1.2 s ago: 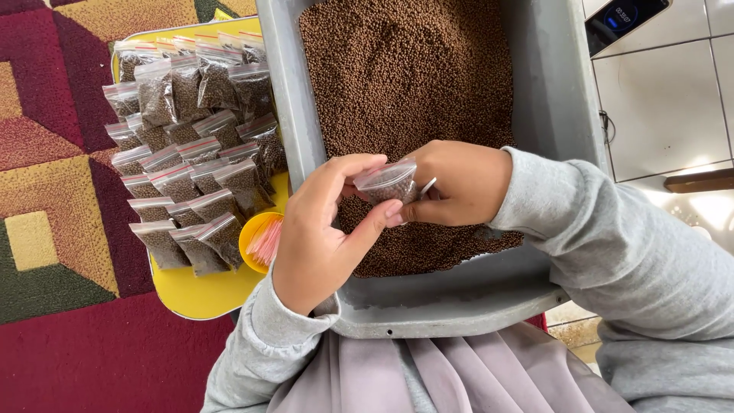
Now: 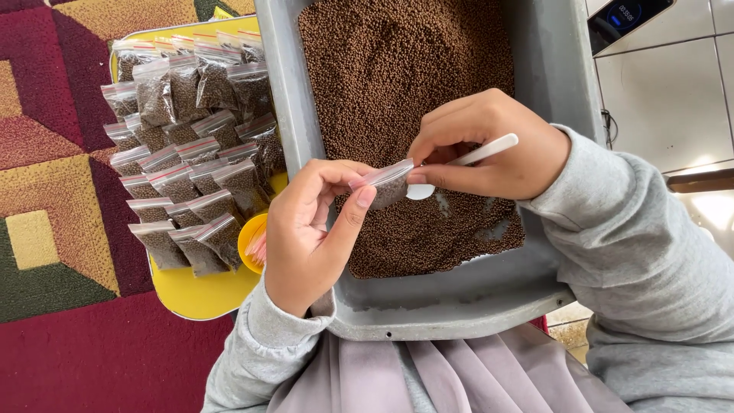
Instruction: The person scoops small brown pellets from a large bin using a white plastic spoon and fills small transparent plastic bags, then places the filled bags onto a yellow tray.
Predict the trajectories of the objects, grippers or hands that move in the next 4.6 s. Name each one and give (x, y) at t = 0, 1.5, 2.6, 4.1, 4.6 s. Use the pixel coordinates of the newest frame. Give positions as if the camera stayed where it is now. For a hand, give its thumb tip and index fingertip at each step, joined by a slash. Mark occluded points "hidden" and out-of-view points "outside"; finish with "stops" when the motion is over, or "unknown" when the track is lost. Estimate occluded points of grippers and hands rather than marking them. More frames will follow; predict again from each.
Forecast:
small clear zip bag of brown pellets: (388, 187) (392, 202) (390, 219) (396, 195) (399, 201)
white plastic spoon: (464, 161) (471, 177) (459, 189) (482, 168) (471, 185)
left hand: (373, 196)/(368, 183) (373, 202)/(373, 194) (386, 211)/(384, 206) (403, 222)/(380, 228) (412, 229)/(373, 243)
right hand: (419, 181)/(420, 174) (421, 193)/(421, 186) (407, 211)/(407, 203) (423, 173)/(419, 174) (418, 211)/(414, 203)

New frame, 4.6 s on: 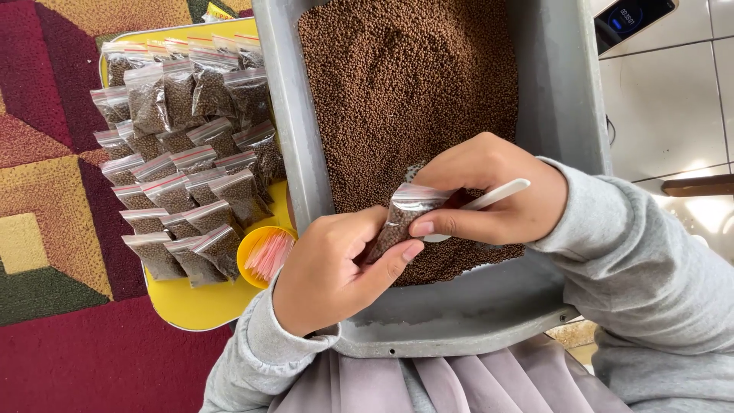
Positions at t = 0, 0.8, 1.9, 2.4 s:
white plastic spoon: (475, 205) (465, 214) (452, 227) (486, 193)
left hand: (415, 250)/(375, 262) (412, 261)/(385, 270) (405, 255)/(389, 269) (405, 252)/(381, 274)
right hand: (421, 231)/(417, 223) (413, 238)/(425, 234) (399, 233)/(411, 243) (426, 191)/(433, 198)

